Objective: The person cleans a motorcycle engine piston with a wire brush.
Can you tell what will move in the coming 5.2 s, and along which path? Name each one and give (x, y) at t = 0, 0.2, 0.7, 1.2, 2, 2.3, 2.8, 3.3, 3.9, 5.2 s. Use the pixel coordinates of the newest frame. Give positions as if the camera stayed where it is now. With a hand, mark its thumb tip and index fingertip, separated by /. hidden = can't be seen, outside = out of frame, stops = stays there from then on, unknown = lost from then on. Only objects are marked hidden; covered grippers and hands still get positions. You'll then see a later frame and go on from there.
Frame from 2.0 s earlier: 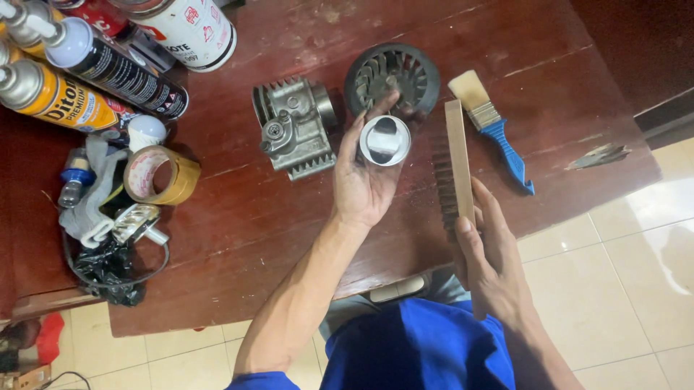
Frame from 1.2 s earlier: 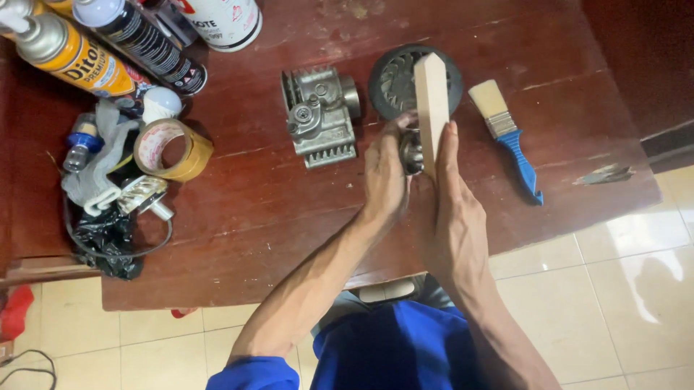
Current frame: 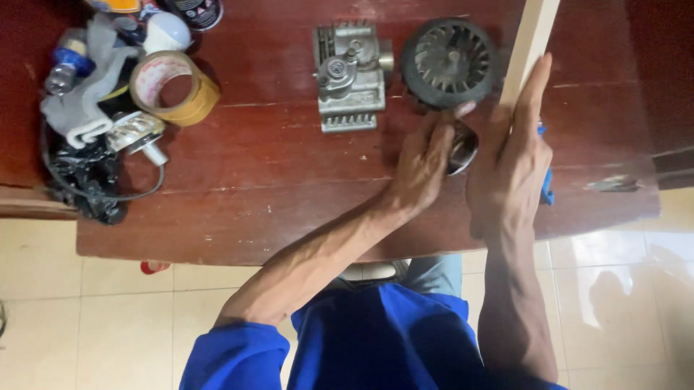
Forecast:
silver engine piston: (459, 148) (447, 140) (452, 147) (452, 154) (449, 148) (437, 141) (435, 135) (439, 137) (435, 139) (432, 139)
wooden-handled wire brush: (514, 92) (546, 99) (487, 152) (495, 123) (489, 139) (526, 136) (484, 211) (465, 199) (463, 202) (458, 202)
left hand: (445, 119)/(470, 108) (426, 103)/(460, 95) (431, 115)/(464, 103) (436, 120)/(468, 110) (437, 117)/(458, 98) (418, 102)/(429, 87) (413, 96)/(437, 108) (418, 101)/(438, 110) (414, 105)/(432, 115) (414, 105)/(431, 113)
right hand: (509, 110)/(551, 70) (547, 112)/(581, 69) (477, 172)/(519, 138) (487, 153)/(525, 103) (481, 161)/(524, 112) (519, 157)/(572, 113) (477, 232)/(511, 182) (461, 219)/(491, 171) (459, 222)/(487, 171) (455, 222)/(483, 172)

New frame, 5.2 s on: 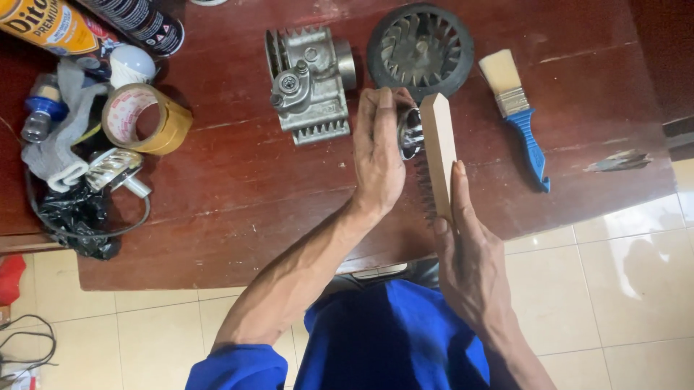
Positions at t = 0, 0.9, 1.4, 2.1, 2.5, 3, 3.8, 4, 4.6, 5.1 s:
wooden-handled wire brush: (444, 196) (443, 193) (441, 189) (443, 188) (444, 186) (440, 187) (443, 189) (443, 189) (446, 192) (494, 209)
right hand: (443, 217)/(466, 161) (442, 216)/(465, 159) (440, 215)/(463, 156) (441, 212)/(464, 154) (441, 209)/(466, 153) (439, 212)/(462, 154) (444, 212)/(461, 155) (442, 214)/(461, 157) (446, 219)/(466, 163) (492, 224)/(521, 182)

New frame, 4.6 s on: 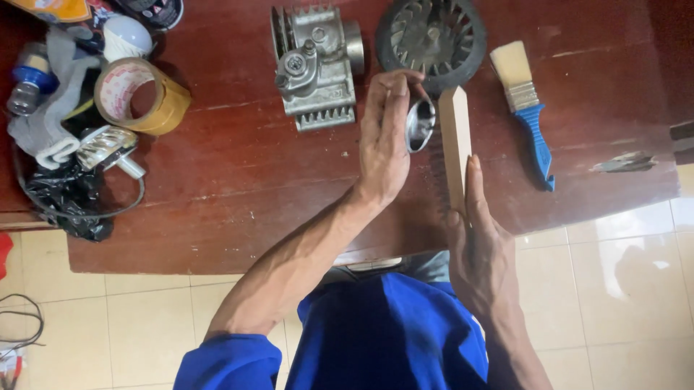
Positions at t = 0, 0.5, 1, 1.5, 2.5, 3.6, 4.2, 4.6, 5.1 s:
wooden-handled wire brush: (458, 188) (508, 208) (480, 211) (494, 204) (464, 202) (457, 202) (463, 197) stops
left hand: (396, 88)/(419, 86) (390, 78)/(419, 85) (395, 71)/(424, 73) (379, 62)/(423, 90) (403, 92)/(421, 80) (406, 97)/(416, 96) (400, 94)/(418, 97) (396, 95)/(416, 95) (391, 99)/(410, 89)
right hand: (456, 216)/(480, 159) (505, 223)/(537, 181) (480, 230)/(491, 183) (499, 231)/(468, 209) (477, 232)/(470, 186) (459, 239)/(476, 183) (460, 233)/(486, 177) stops

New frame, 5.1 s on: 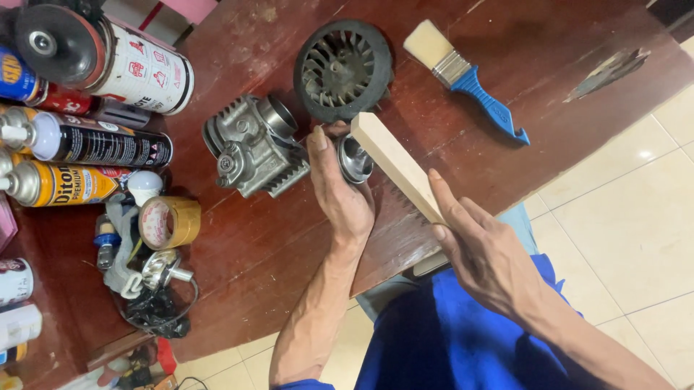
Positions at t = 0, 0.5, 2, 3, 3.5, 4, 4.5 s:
left hand: (320, 145)/(339, 122) (309, 144)/(330, 129) (346, 147)/(323, 124) (353, 151)/(327, 126) (341, 155)/(331, 126) (349, 152)/(334, 125) (324, 139)/(340, 113)

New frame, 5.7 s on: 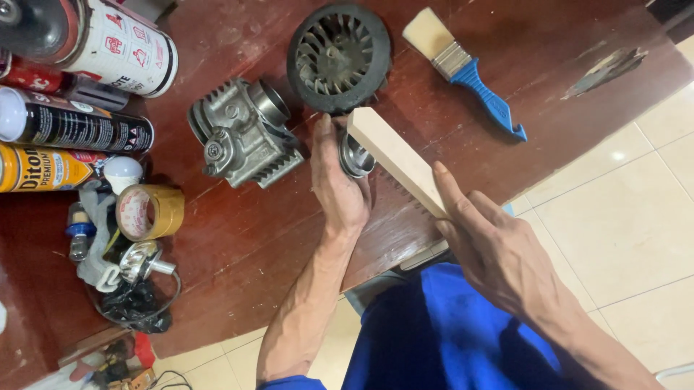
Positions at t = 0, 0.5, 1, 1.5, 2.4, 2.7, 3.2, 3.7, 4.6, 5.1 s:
silver engine piston: (357, 153) (360, 150) (358, 148) (370, 148) (370, 148) (370, 148) (376, 151) (371, 147) (373, 131) (360, 127)
wooden-handled wire brush: (425, 188) (430, 186) (457, 184) (436, 189) (471, 178) (470, 182) (450, 177) (464, 191) (449, 181) (421, 175)
left hand: (343, 142)/(344, 112) (327, 131)/(345, 123) (323, 124)/(352, 119) (336, 129)/(356, 122) (340, 125)/(366, 120) (344, 127)/(373, 121) (344, 130)/(364, 109) (343, 121)/(359, 119) (338, 123)/(361, 98) (325, 123)/(332, 97)
right hand: (440, 227)/(439, 161) (445, 224)/(447, 160) (473, 221)/(474, 157) (446, 228)/(452, 163) (483, 214)/(484, 152) (484, 215)/(484, 152) (461, 211)/(461, 149) (477, 228)/(475, 165) (458, 224)/(465, 160) (435, 218)/(445, 156)

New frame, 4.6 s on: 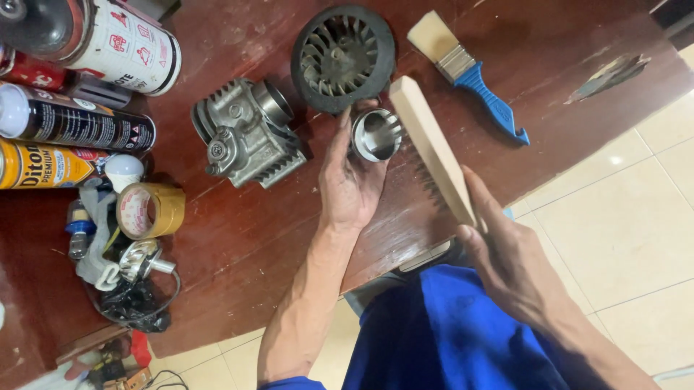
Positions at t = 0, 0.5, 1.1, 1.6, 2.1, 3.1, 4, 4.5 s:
silver engine piston: (376, 134) (363, 130) (377, 125) (378, 122) (382, 114) (362, 147) (372, 147) (375, 152)
wooden-handled wire brush: (451, 185) (424, 178) (417, 186) (435, 167) (444, 165) (492, 167) (401, 137) (397, 127)
left hand: (342, 126)/(365, 102) (329, 125)/(336, 100) (345, 114)/(372, 108) (343, 108)/(365, 97) (349, 102)/(371, 101) (313, 127)/(360, 98) (319, 126)/(340, 88) (325, 124)/(368, 97)
right hand: (460, 228)/(468, 165) (437, 222)/(449, 160) (434, 223)/(432, 172) (450, 205)/(457, 154) (456, 203)/(466, 149) (482, 209)/(507, 144) (420, 184)/(425, 119) (420, 181)/(419, 114)

